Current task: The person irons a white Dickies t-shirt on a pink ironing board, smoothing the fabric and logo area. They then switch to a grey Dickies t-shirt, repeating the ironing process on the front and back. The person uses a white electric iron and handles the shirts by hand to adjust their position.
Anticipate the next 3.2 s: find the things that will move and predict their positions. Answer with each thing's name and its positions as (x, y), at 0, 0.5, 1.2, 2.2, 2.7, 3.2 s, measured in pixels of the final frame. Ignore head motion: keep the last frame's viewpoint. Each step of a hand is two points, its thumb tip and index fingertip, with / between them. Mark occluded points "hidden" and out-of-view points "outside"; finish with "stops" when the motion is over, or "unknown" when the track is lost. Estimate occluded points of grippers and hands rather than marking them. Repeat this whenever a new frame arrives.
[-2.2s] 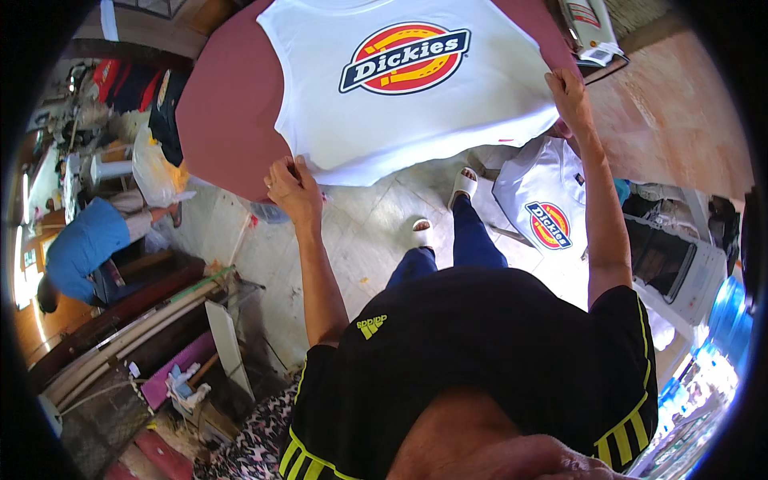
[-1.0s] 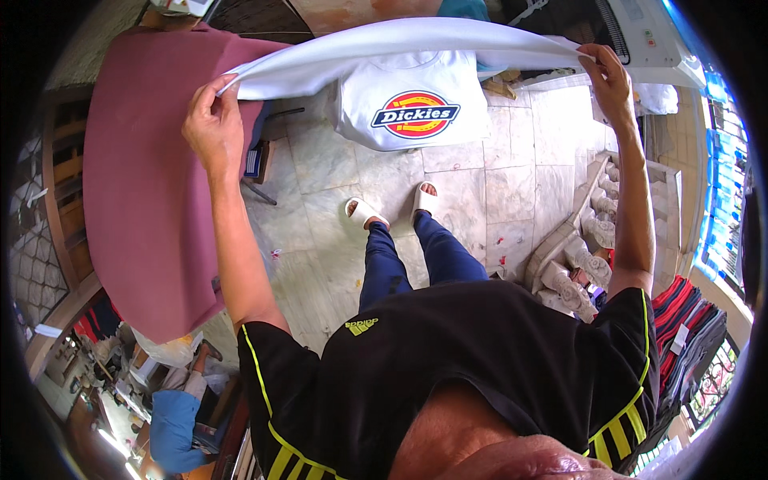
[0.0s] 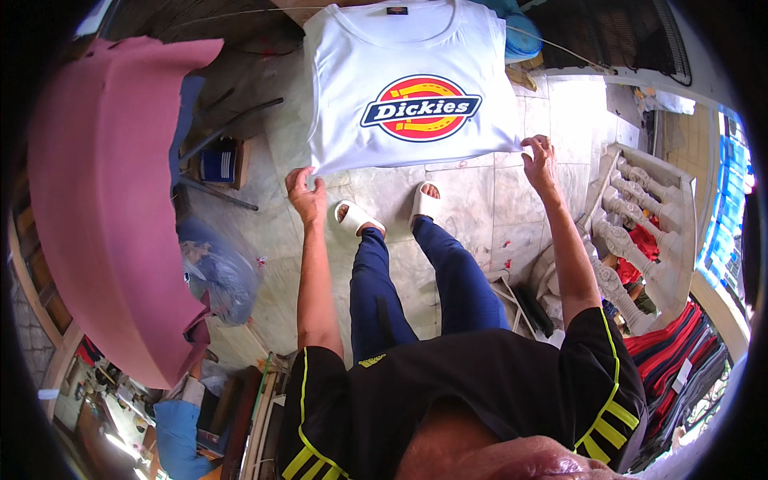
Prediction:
white Dickies t-shirt: (414, 94) (387, 95) stops
grey Dickies t-shirt: (220, 274) (220, 274) (199, 287) (183, 381) (169, 437) (82, 421)
left hand: (316, 176)/(310, 164) (341, 253)/(321, 241) (217, 305)/(217, 303) (163, 407)/(164, 410) outside unknown
right hand: (525, 150)/(524, 138) (421, 148)/(406, 125) (125, 317)/(113, 307) (144, 336)/(127, 336) (237, 359)/(229, 345) unknown

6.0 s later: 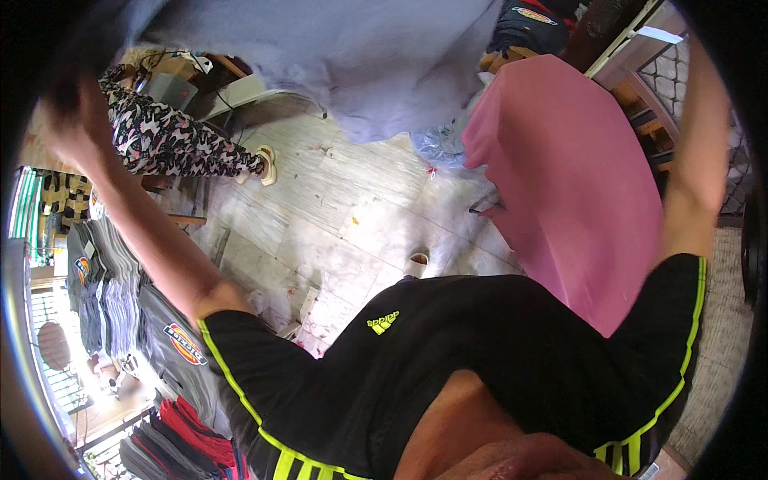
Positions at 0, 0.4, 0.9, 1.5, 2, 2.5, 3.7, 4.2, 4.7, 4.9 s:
grey Dickies t-shirt: (360, 54) (392, 209) (384, 117) (589, 138) (556, 175) (582, 211) (585, 198) (585, 196) (584, 191) (582, 205)
right hand: outside (505, 180)/(493, 179) (485, 28)/(483, 26) (720, 127)/(717, 120) (668, 186)/(662, 185) (679, 226)/(686, 223) (642, 259)/(652, 253) (642, 259)/(652, 253) (642, 257)/(652, 252) (643, 266)/(652, 260)

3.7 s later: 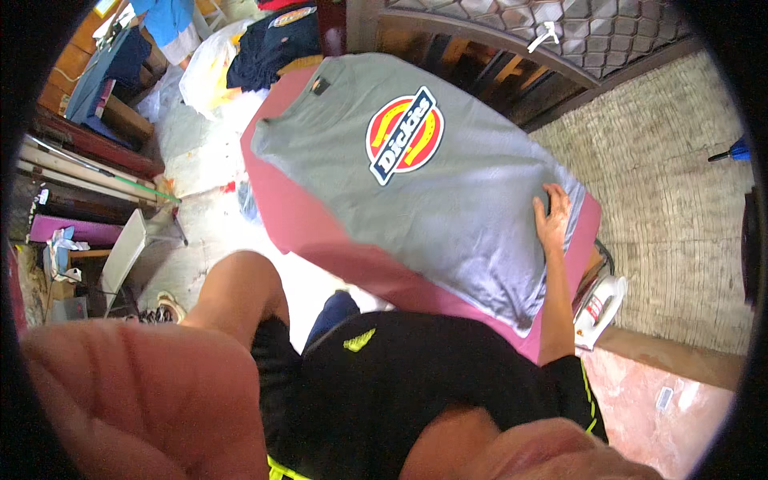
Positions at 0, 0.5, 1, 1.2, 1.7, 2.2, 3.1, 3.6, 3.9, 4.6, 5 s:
grey Dickies t-shirt: (432, 180) (433, 175) (430, 169) (437, 184) (418, 186) (407, 187) (365, 150) (346, 157) (342, 155) (405, 159) (428, 187)
right hand: (536, 198)/(545, 185) (536, 198)/(546, 184) (535, 196)/(544, 183) (541, 203)/(550, 190) (545, 206)/(554, 191) (544, 202)/(553, 187) (270, 138)/(281, 130) (272, 136)/(270, 116) (265, 131)/(257, 108) (259, 145)/(253, 130) (489, 237)/(495, 226)

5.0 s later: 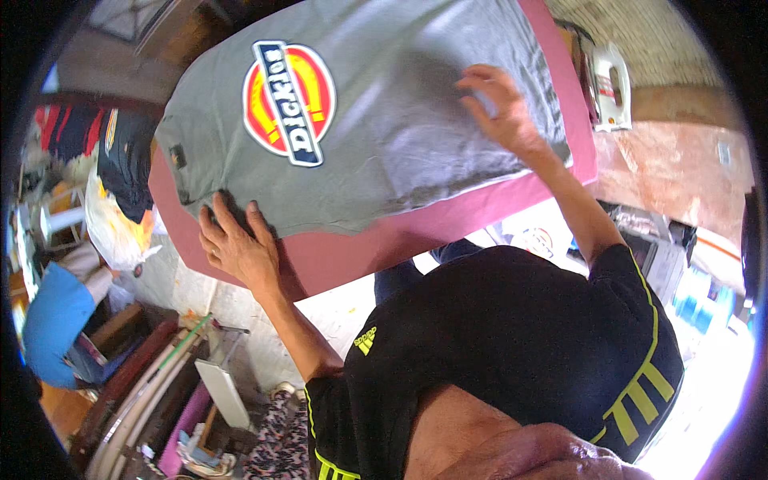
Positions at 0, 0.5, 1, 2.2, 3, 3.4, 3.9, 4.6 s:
grey Dickies t-shirt: (366, 108) (414, 100) (462, 85) (485, 111) (412, 122) (408, 120) (397, 102) (351, 100)
left hand: (235, 210)/(210, 200) (178, 242)/(154, 253) (493, 1)/(512, 3) (523, 43)/(519, 13) (397, 193)/(360, 175) (385, 221)/(387, 210) (220, 219)/(195, 214) (206, 226)/(214, 240)
right hand: (468, 102)/(465, 87) (550, 157)/(559, 145) (541, 162)/(546, 150) (581, 143)/(580, 132) (525, 99)/(524, 74) (532, 92)/(529, 69) (342, 149)/(323, 138) (255, 108)/(244, 112)

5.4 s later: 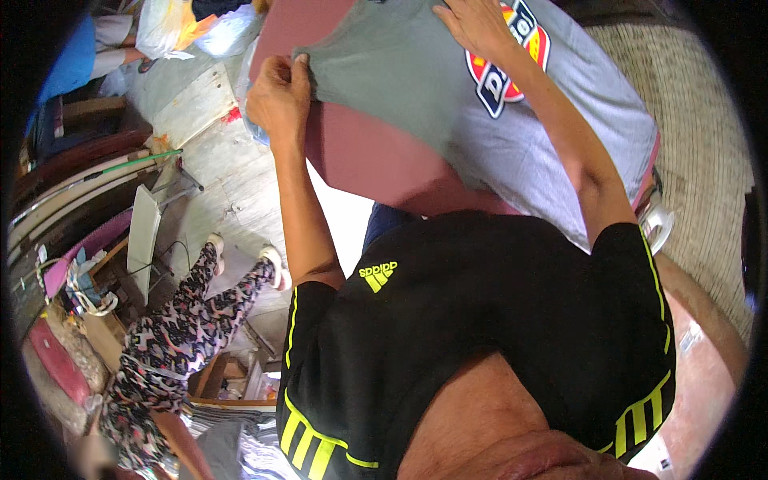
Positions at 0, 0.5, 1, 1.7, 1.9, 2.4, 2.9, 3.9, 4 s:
grey Dickies t-shirt: (504, 102) (517, 119) (509, 114) (500, 105) (503, 105) (495, 107) (502, 121) (498, 98) (498, 98)
white electric iron: (656, 228) (656, 228) (656, 228) (656, 228) (656, 228) (656, 228) (656, 228) (658, 244) (663, 248)
left hand: (301, 58)/(289, 68) (463, 187)/(469, 175) (440, 167)/(456, 162) (451, 184)/(454, 171) (486, 149)/(491, 131) (492, 14)/outside (563, 27)/outside (562, 266)/(584, 248) (562, 268)/(586, 252)
right hand: (437, 12)/outside (466, 94)/(457, 66) (598, 231)/(607, 227) (599, 232)/(608, 229) (583, 189)/(597, 177) (626, 112)/(639, 107) (595, 159)/(618, 146) (650, 218)/(646, 218) (657, 221)/(651, 223)

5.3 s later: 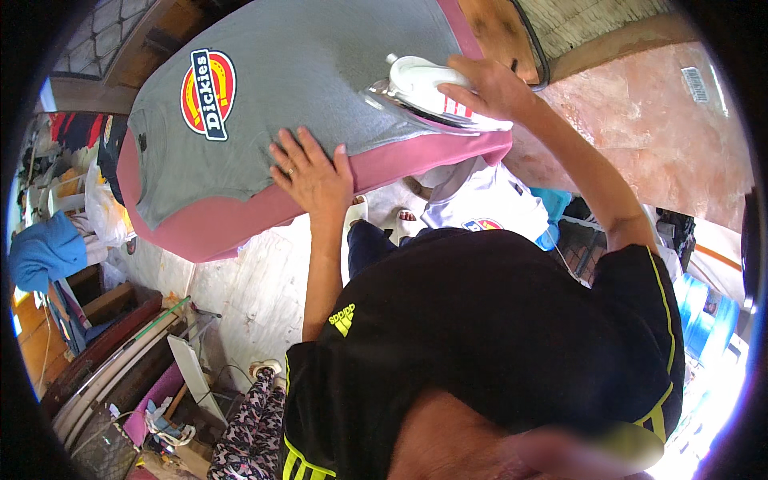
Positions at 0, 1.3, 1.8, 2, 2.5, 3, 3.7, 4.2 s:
grey Dickies t-shirt: (294, 96) (294, 96) (284, 101) (296, 95) (297, 95) (312, 103) (308, 107) (301, 119)
white electric iron: (438, 94) (313, 125) (320, 76) (320, 2) (343, 47) outside outside (431, 60)
left hand: (341, 146)/(300, 129) (234, 201)/(210, 200) (153, 196)/(137, 206) (153, 191)/(140, 200) (152, 195)/(140, 207) (147, 202)/(142, 210) (142, 209)/(140, 217) (141, 209)/(137, 220)
right hand: (439, 85)/(448, 67) (297, 117)/(303, 95) (307, 65)/(322, 47) outside (337, 30)/(352, 19) outside outside (448, 54)/(445, 37)

